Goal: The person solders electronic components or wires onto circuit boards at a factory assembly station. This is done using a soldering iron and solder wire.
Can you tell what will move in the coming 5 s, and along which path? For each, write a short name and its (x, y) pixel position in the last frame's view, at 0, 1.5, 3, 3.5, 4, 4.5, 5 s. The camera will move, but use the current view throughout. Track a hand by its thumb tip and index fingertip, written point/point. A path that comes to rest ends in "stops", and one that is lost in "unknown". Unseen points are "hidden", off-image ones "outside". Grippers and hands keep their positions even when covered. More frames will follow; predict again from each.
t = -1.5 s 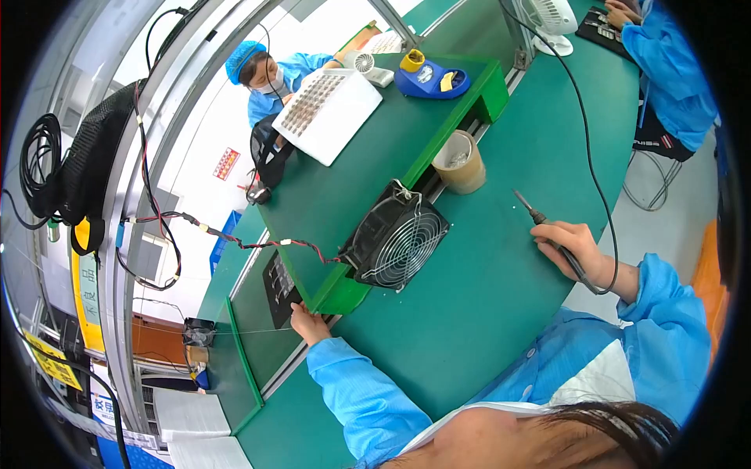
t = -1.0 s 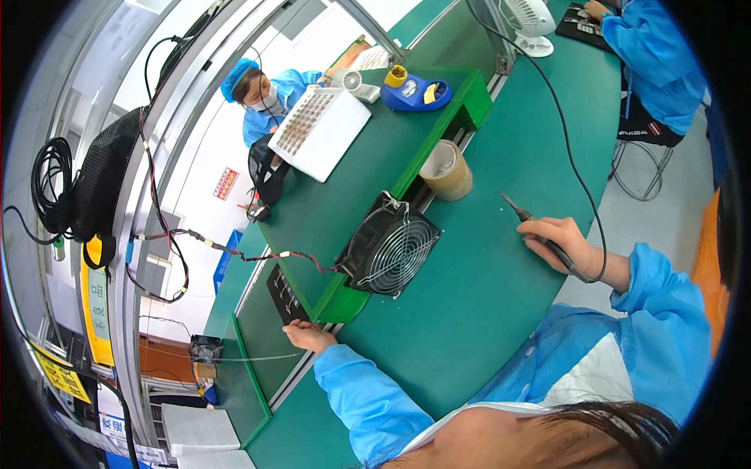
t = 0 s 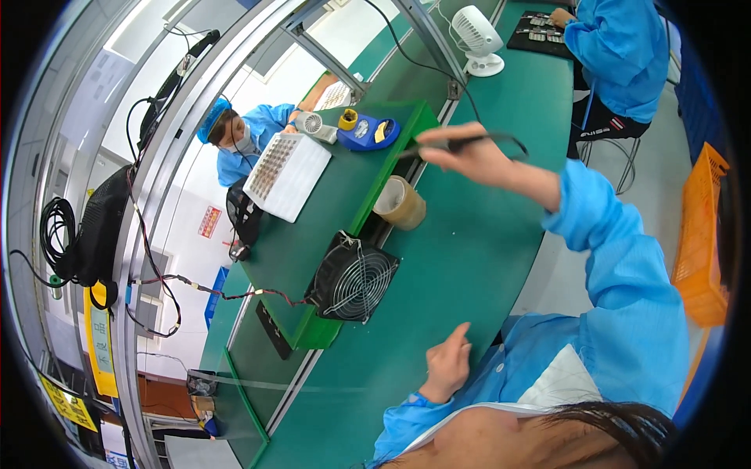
soldering iron: (448, 144) (360, 102) stops
solder wire: (252, 383) (271, 377) (297, 378) (248, 405) (241, 407) (238, 394) (246, 391)
left hand: (468, 343)/(466, 325) (452, 317)/(444, 292) (461, 326)/(444, 293) (457, 333)/(444, 300) (434, 336)/(428, 308) (439, 332)/(432, 306) (441, 331)/(432, 307)
right hand: (427, 157)/(421, 145) (429, 302)/(443, 306) (448, 291)/(442, 295) (448, 307)/(435, 310) (434, 309)/(421, 312) (570, 338)/(339, 381) (625, 372)/(644, 369)

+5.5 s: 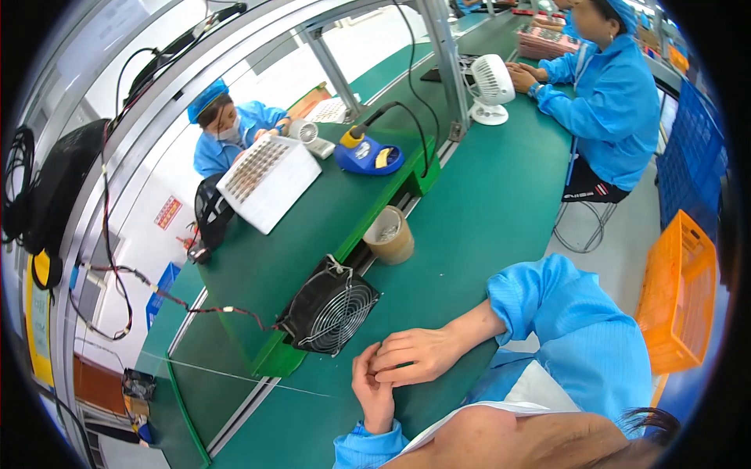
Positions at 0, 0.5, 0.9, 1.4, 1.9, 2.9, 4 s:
solder wire: (217, 373) (215, 397) (214, 396) stops
left hand: (391, 365)/(377, 347) (400, 366)/(382, 349) (402, 370)/(386, 346) (410, 377)/(392, 347) (408, 369)/(393, 354) (399, 366)/(393, 364) (397, 366)/(394, 361)
right hand: (396, 382)/(383, 378) (398, 385)/(389, 379) (403, 395)/(383, 393) (402, 396)/(395, 381) (402, 389)/(400, 387) (400, 371)/(398, 376) (401, 371)/(394, 378)

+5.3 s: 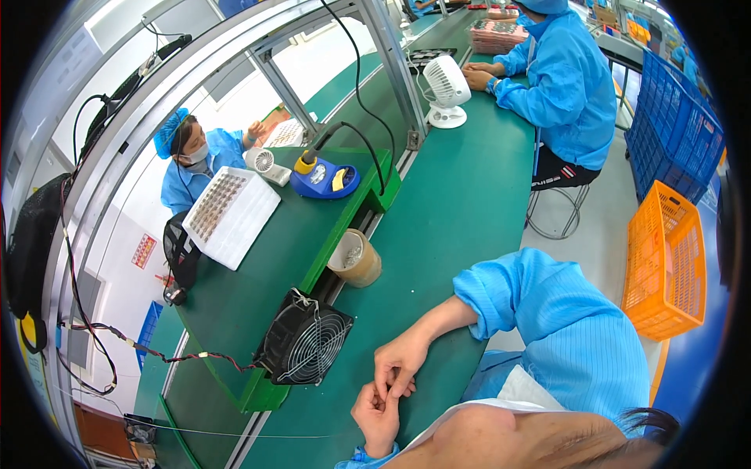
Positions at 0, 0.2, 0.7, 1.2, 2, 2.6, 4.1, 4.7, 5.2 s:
solder wire: (211, 434) (212, 434) (214, 437) (215, 435) (216, 433) (217, 433) (203, 429) (213, 418) (213, 419)
left hand: (393, 386)/(388, 390) (394, 386)/(389, 390) (400, 389)/(388, 390) (406, 392)/(391, 393) (398, 391)/(388, 379) (395, 399)/(391, 380) (407, 394)/(399, 380) (415, 393)/(407, 377) (413, 385)/(408, 382)
right hand: (395, 398)/(389, 404) (399, 400)/(388, 406) (399, 411)/(396, 413) (401, 418)/(403, 402) (401, 417)/(375, 424) (401, 418)/(388, 415) (413, 408)/(399, 414) (411, 410)/(406, 405) (391, 386)/(390, 380)

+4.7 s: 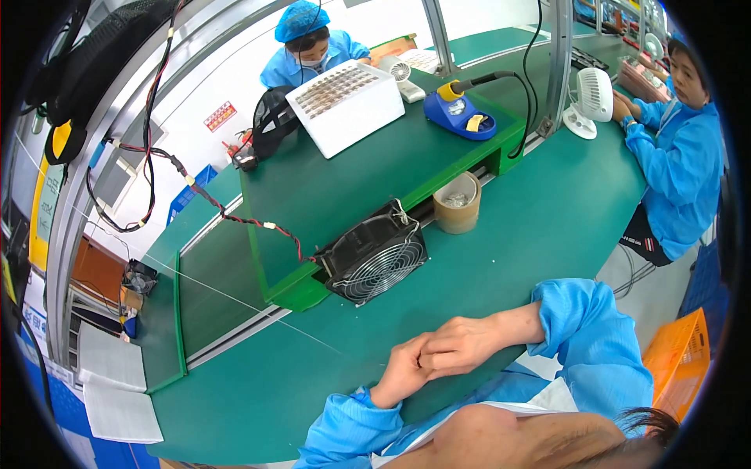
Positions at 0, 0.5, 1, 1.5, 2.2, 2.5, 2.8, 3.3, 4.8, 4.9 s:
solder wire: (229, 297) (229, 297) (203, 338) (215, 320) (225, 319) (231, 312) (228, 318) (217, 334) (231, 318) (231, 306)
left hand: (440, 359)/(442, 340) (442, 350)/(440, 345) (409, 328)/(411, 323) (406, 330)/(406, 325) (406, 341)/(403, 356) (402, 342)/(402, 328) (414, 350)/(414, 329) (404, 346)/(407, 327) (423, 342)/(429, 328) (418, 340)/(424, 327)
right hand: (434, 374)/(433, 367) (428, 341)/(431, 335) (421, 306)/(428, 303) (413, 333)/(420, 329) (411, 310)/(413, 328) (409, 336)/(414, 349) (412, 327)/(412, 336) (418, 330)/(403, 337) (431, 334)/(416, 338) (431, 335)/(416, 337)

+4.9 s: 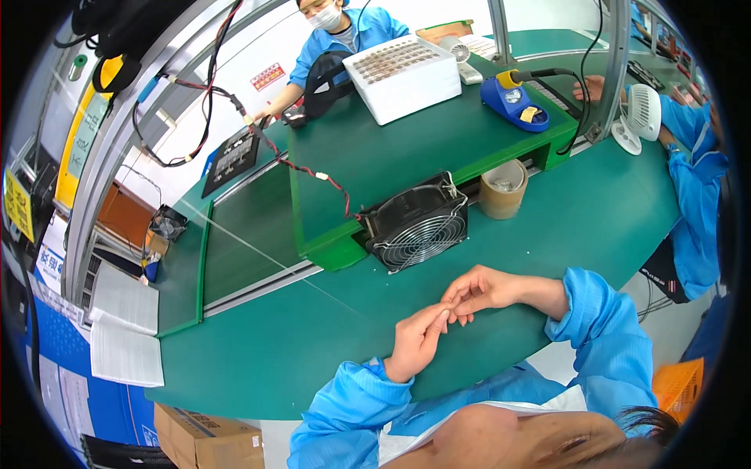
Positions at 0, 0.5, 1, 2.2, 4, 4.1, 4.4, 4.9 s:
black tray of circuit boards: (232, 158) (232, 158) (266, 227) (250, 296) (461, 324) stops
solder wire: (264, 254) (191, 326) (194, 302) (149, 334) (211, 308) (212, 304) (249, 278) (201, 306)
left hand: (444, 316)/(452, 305) (286, 323)/(290, 323) (265, 266)/(269, 265) (215, 343)/(215, 335) (352, 344)/(357, 334) (351, 345)/(355, 335) (352, 345)/(355, 336) (336, 335)/(347, 335)
right hand: (457, 315)/(442, 314) (458, 323)/(448, 321) (457, 321)/(448, 319) (457, 317)/(448, 316) (546, 269)/(535, 258) (545, 269)/(533, 258) (543, 266)/(533, 254) (509, 71)/(509, 74)

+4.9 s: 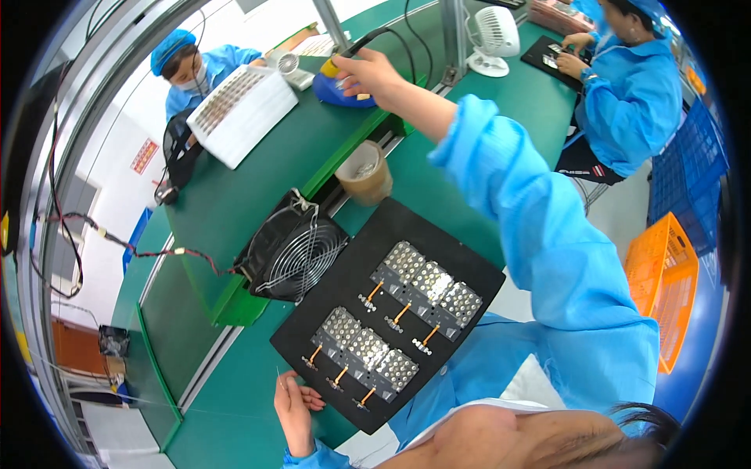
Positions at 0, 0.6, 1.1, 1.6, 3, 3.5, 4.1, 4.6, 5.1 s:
soldering iron: (356, 49) (385, 52) (418, 198) (384, 304) (353, 324) (353, 324) (349, 323) (350, 322) (421, 250)
solder wire: (164, 405) (242, 371) (203, 428) (200, 397) (208, 405) (202, 389) (204, 387) (203, 389) (207, 411)
left hand: (286, 379)/(297, 374) (257, 383)/(267, 365) (287, 393)/(287, 382) (306, 386)/(302, 386) (318, 354)/(308, 352) (325, 348)/(318, 347) (325, 349)/(319, 347) (325, 349)/(318, 347) (303, 365)/(296, 366)
right hand: (332, 60)/(337, 62) (364, 57)/(362, 52) (411, 191)/(396, 170) (400, 308)/(375, 288) (364, 332)/(345, 316) (364, 331)/(348, 316) (363, 329)/(348, 314) (364, 330)/(349, 314) (425, 252)/(412, 237)

